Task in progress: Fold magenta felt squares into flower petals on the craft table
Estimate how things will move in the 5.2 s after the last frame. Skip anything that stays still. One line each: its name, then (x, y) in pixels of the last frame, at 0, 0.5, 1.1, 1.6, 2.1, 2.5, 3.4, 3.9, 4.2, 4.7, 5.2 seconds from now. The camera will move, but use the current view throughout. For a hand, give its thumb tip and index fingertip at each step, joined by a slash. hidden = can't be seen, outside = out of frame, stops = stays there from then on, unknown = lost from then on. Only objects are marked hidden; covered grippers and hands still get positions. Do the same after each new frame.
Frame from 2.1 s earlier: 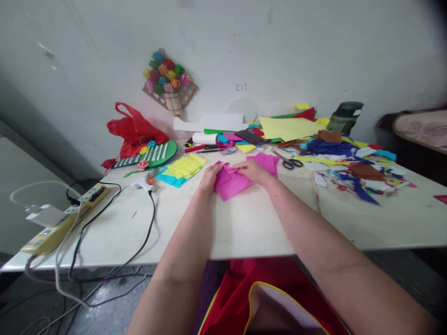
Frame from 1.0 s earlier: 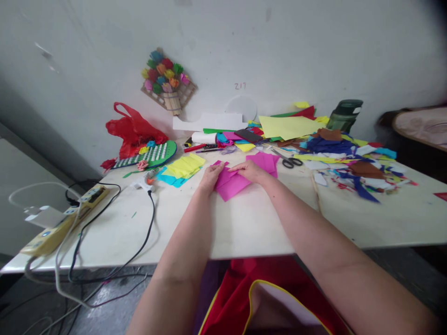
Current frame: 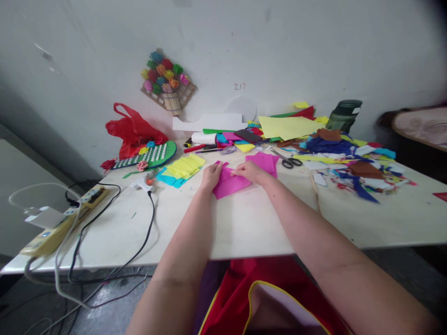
magenta felt square: (230, 183) (229, 183) (232, 183) (236, 186) (234, 187) (233, 186) (232, 184) (228, 171) (231, 171) (235, 171) (235, 177)
left hand: (224, 164)/(220, 174) (222, 162)/(218, 173) (226, 164)/(225, 172) (232, 165)/(229, 172) (231, 165)/(228, 171) (231, 167)/(227, 172) (229, 166)/(224, 172) (215, 159)/(215, 166) (218, 159)/(218, 165) (223, 160)/(221, 169) (228, 163)/(224, 174)
right hand: (230, 174)/(234, 178) (232, 173)/(233, 176) (236, 166)/(240, 169) (229, 177)/(241, 176) (229, 178)/(237, 178) (230, 173)/(238, 175) (233, 170)/(238, 173) (233, 160)/(233, 165) (228, 167)/(230, 165) (231, 170)/(235, 166) (229, 179)/(232, 173)

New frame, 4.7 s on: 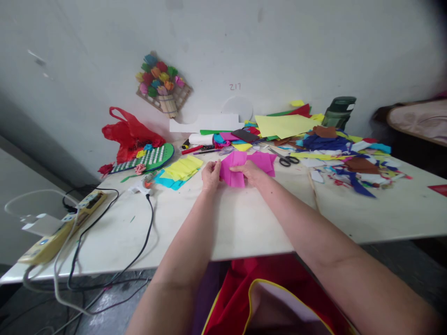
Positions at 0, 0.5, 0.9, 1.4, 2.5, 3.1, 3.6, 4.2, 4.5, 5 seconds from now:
left hand: (221, 160)/(219, 170) (226, 164)/(222, 174) (221, 162)/(221, 170) (219, 163)/(218, 171) (218, 164)/(217, 171) (223, 162)/(223, 172) (225, 170)/(222, 165) (226, 170)/(226, 168) (225, 167)/(224, 170) (218, 173)/(217, 163)
right hand: (229, 171)/(232, 166) (227, 180)/(230, 174) (230, 167)/(236, 170) (229, 164)/(226, 161) (234, 167)/(231, 166) (231, 169)/(229, 159) (236, 164)/(237, 150) (234, 165)/(239, 169) stops

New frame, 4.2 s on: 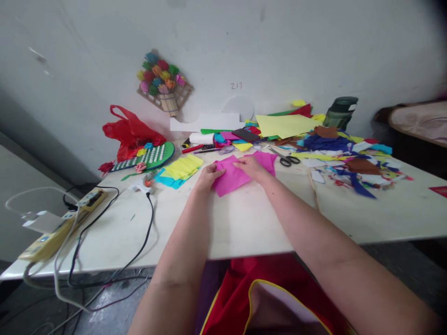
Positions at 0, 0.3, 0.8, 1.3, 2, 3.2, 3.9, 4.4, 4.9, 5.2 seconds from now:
magenta felt square: (230, 177) (231, 179) (232, 177) (231, 183) (230, 183) (230, 186) stops
left hand: (226, 170)/(226, 168) (225, 166)/(224, 169) (218, 172)/(217, 162) (223, 175)/(222, 172) (223, 173)/(222, 169) (221, 174)/(222, 171) (220, 174)/(222, 171) (222, 174)/(222, 171) (224, 174)/(224, 169) (226, 175)/(226, 172)
right hand: (234, 164)/(239, 169) (232, 166)/(240, 169) (235, 164)/(239, 167) (232, 172)/(237, 172) (235, 172)/(231, 168) (232, 169)/(231, 168) (231, 169)/(230, 168) (231, 169)/(230, 168) (229, 172)/(233, 175) (228, 173)/(234, 175)

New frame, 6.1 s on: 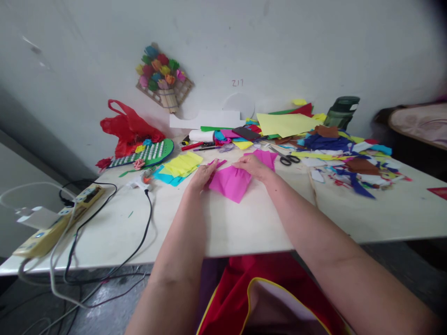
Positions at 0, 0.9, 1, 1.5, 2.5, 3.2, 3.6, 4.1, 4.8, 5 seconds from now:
magenta felt square: (232, 182) (232, 169) (233, 168) (231, 176) (231, 174) (231, 176) (231, 178) stops
right hand: (232, 165)/(240, 170) (231, 161)/(233, 161) (231, 164)/(235, 161) (227, 171)/(230, 167) (230, 163)/(231, 165) (230, 163)/(226, 159) (232, 166)/(226, 164) (234, 168)/(226, 166) (234, 168)/(225, 169) (232, 169)/(225, 170)

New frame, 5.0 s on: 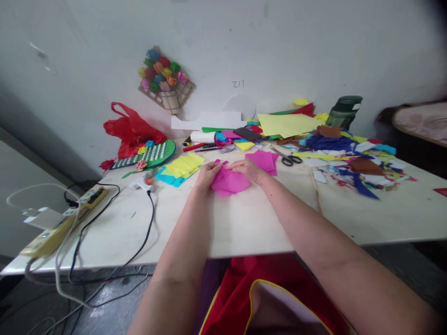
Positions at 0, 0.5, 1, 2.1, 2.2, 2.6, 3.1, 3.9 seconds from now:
magenta felt square: (230, 181) (230, 181) (231, 184) (232, 184) (233, 183) (230, 166) (231, 168) (232, 170)
left hand: (225, 164)/(221, 170) (226, 165)/(222, 169) (228, 165)/(222, 174) (229, 169)/(226, 171) (229, 171)/(227, 173) (223, 161)/(223, 163) stops
right hand: (234, 170)/(226, 171) (231, 166)/(228, 167) (228, 169)/(236, 174) (231, 167)/(235, 171) (231, 168)/(235, 171) (238, 153)/(233, 160) (231, 164)/(234, 164) (230, 167)/(232, 167)

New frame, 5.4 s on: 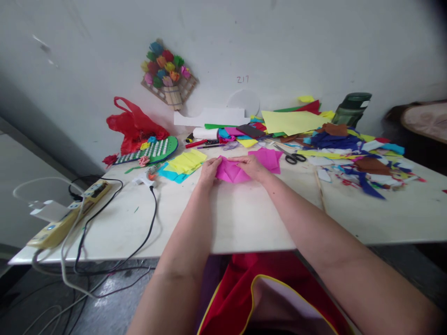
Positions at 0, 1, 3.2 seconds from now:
magenta felt square: (232, 171) (232, 172) (237, 182)

